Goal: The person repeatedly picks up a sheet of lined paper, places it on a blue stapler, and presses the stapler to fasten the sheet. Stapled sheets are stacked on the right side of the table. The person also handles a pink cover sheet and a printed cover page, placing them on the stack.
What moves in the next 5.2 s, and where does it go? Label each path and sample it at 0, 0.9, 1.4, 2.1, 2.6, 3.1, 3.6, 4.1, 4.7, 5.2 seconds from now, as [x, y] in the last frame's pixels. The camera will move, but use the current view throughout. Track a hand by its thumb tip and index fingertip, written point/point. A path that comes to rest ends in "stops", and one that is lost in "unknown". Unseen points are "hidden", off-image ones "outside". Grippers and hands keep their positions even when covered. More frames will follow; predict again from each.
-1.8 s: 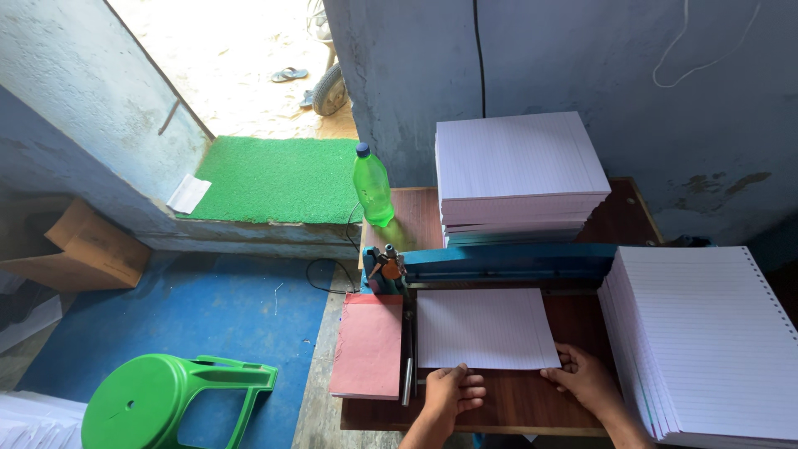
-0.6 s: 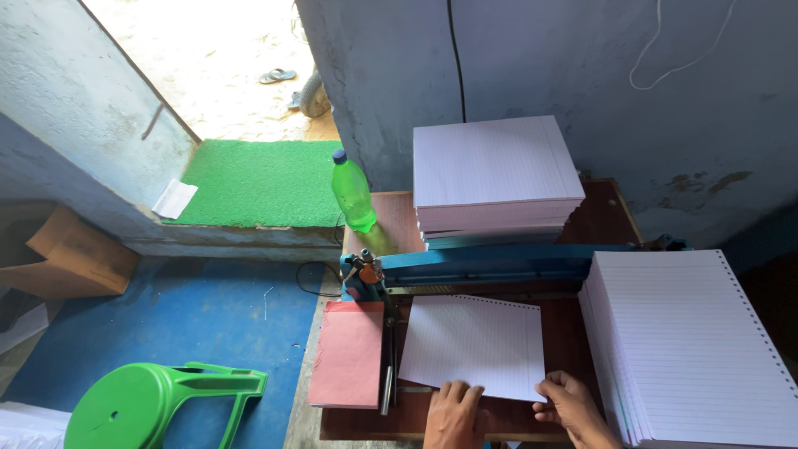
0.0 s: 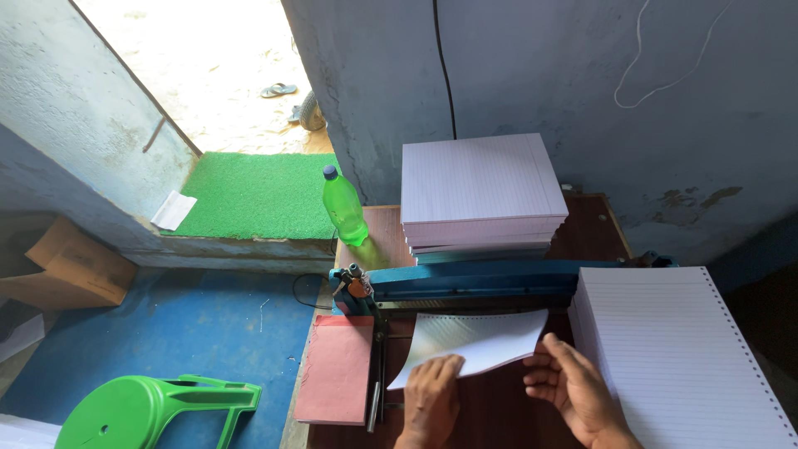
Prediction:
bunch of lined sheets: [471, 344] [558, 315] [689, 353] [717, 359] [716, 361] [718, 361] [718, 360] [711, 359] [710, 348] [667, 328]
left hand: [449, 376]/[457, 357] [505, 315]/[511, 306] [637, 346]/[619, 336] [656, 344]/[643, 358] [651, 343]/[640, 358] [648, 348]/[635, 361] [647, 344]/[636, 360] [671, 358]/[630, 374] [674, 343]/[628, 360] [550, 268]/[528, 274]
right hand: [550, 341]/[532, 352] [619, 325]/[610, 320] [737, 346]/[740, 347] [764, 359]/[785, 349] [766, 358]/[782, 351] [768, 363]/[781, 352] [770, 366]/[781, 358] [761, 354]/[775, 363] [751, 330]/[790, 329] [619, 233]/[624, 212]

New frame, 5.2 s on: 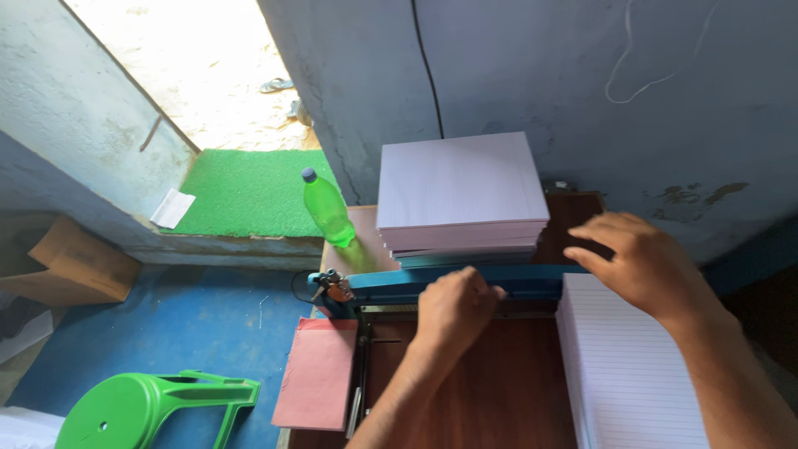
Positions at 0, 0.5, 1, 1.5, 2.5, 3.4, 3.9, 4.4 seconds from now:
left hand: [501, 290]/[479, 296] [395, 245]/[382, 251] [380, 235]/[368, 241] [376, 228]/[365, 236] [385, 203]/[388, 199] [375, 196]/[375, 192] [415, 250]/[419, 242] [442, 237]/[451, 223]
right hand: [570, 255]/[577, 232] [458, 226]/[460, 214] [453, 221]/[458, 219] [456, 214]/[461, 215] [458, 207]/[462, 206] [496, 181]/[491, 170] [491, 180]/[486, 171] [486, 145]/[481, 136]

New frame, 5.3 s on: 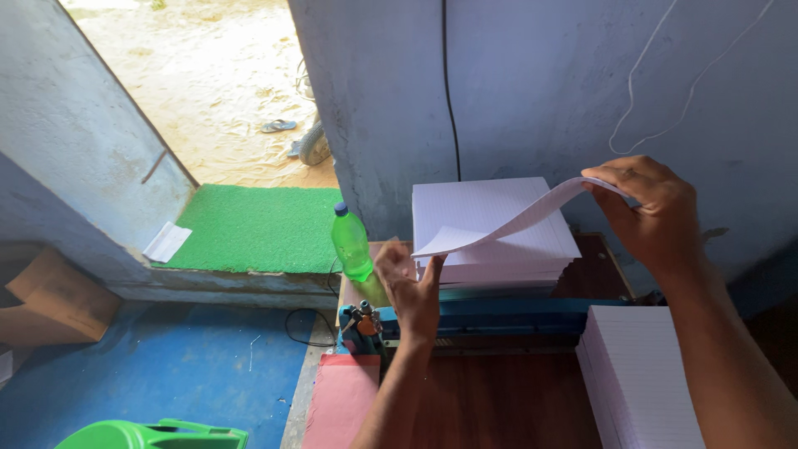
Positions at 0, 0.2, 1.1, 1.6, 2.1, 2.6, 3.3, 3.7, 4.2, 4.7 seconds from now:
bunch of lined sheets: [511, 224] [516, 231] [496, 392] [491, 391] [492, 386] [487, 383] [486, 377] [481, 402] [473, 395] [466, 389]
left hand: [441, 251]/[406, 245] [425, 256]/[415, 248] [424, 388]/[430, 379] [419, 393]/[419, 369] [417, 385]/[424, 377] [411, 383]/[410, 371] [405, 375]/[410, 365] [406, 421]/[412, 412] [405, 435]/[414, 425] outside/[423, 428]
right hand: [587, 182]/[587, 172] [597, 194]/[603, 187] [567, 398]/[560, 384] [562, 397]/[554, 379] [565, 393]/[553, 387] [562, 390]/[556, 377] [582, 376]/[563, 378] [567, 427]/[570, 416] [547, 431]/[545, 423] [537, 419]/[535, 411]

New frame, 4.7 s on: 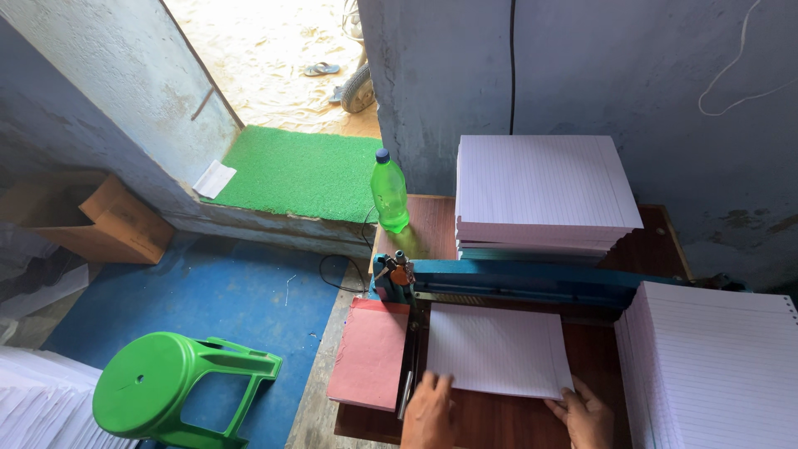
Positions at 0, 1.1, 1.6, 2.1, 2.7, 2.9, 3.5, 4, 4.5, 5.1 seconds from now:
bunch of lined sheets: [497, 350] [500, 353] [495, 360] [485, 373] [487, 370] [488, 371] [488, 371] [490, 369] [497, 378] [506, 390]
left hand: [449, 411]/[450, 382] [477, 384]/[486, 391] [463, 388]/[473, 394] [453, 402]/[463, 406] [455, 402]/[464, 406] [456, 401]/[465, 405] [454, 401]/[464, 406] [458, 400]/[466, 405] [462, 416]/[473, 422] outside/[487, 442]
right hand: [568, 390]/[567, 382] [577, 386]/[571, 387] [565, 393]/[565, 383] [556, 405]/[554, 388] [559, 404]/[558, 390] [559, 402]/[557, 389] [559, 403]/[558, 389] [562, 401]/[561, 393] [572, 420]/[567, 420] [577, 436]/[577, 433]

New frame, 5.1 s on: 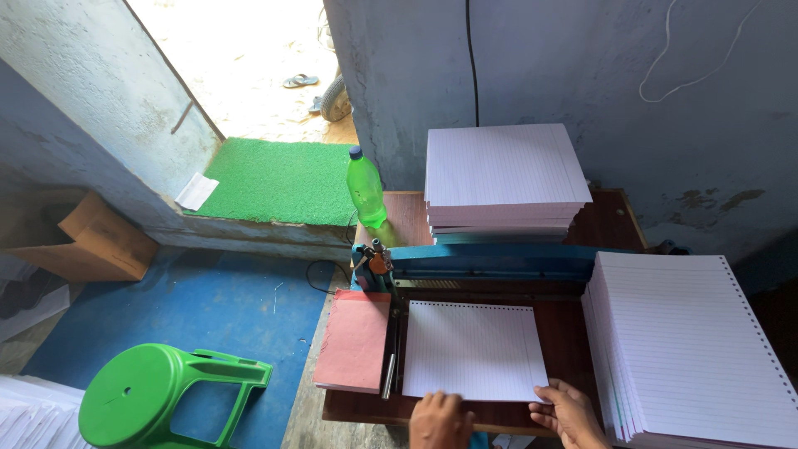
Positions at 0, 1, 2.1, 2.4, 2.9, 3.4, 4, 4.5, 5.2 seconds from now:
bunch of lined sheets: [473, 350] [523, 299] [686, 309] [704, 345] [712, 347] [715, 347] [714, 345] [708, 339] [686, 305]
left hand: [471, 416]/[456, 396] [473, 316]/[478, 308] [633, 281]/[632, 276] [660, 307]/[653, 311] [658, 312]/[643, 329] [665, 313]/[644, 326] [662, 310]/[643, 325] [680, 314]/[644, 325] [652, 282]/[611, 286]
right hand: [537, 385]/[538, 384] [530, 342]/[537, 324] [768, 329]/[760, 319] [780, 354]/[777, 352] [785, 356]/outside [784, 362]/outside [779, 364]/outside [768, 338]/outside [737, 251]/[758, 241]

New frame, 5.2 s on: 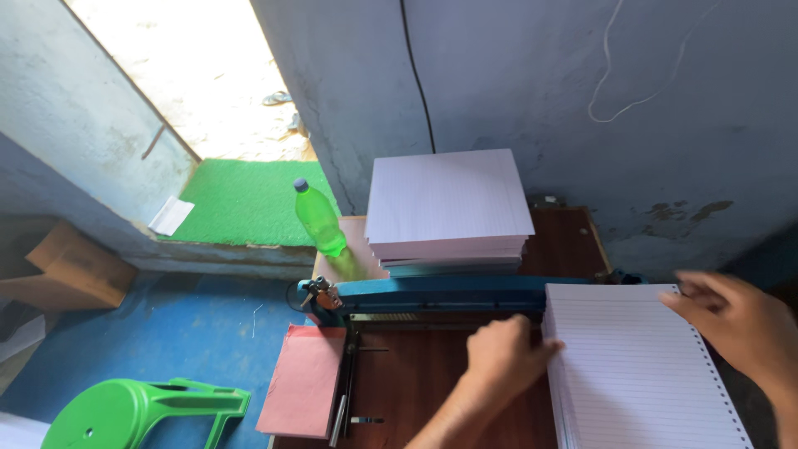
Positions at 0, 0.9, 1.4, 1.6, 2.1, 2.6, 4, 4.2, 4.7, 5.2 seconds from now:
lined sheets with printed cover: [448, 196] [448, 196] [446, 190] [446, 190] [448, 190] [450, 191] [457, 286] [459, 303] [451, 340] [447, 345]
left hand: [562, 346]/[526, 346] [334, 248]/[333, 224] [338, 238]/[346, 226] [342, 237]/[352, 233] [340, 206]/[351, 207] [362, 180]/[370, 193] [315, 303]/[314, 271] [310, 316]/[304, 272] [312, 338]/[349, 342] [336, 361]/[343, 353]
right hand: [661, 302]/[686, 288] [430, 231]/[433, 216] [437, 228]/[439, 213] [438, 228]/[440, 213] [441, 232]/[442, 213] [442, 234]/[442, 213] [512, 300]/[504, 291] [514, 323]/[504, 316] [493, 348]/[487, 351] [476, 365]/[478, 362]

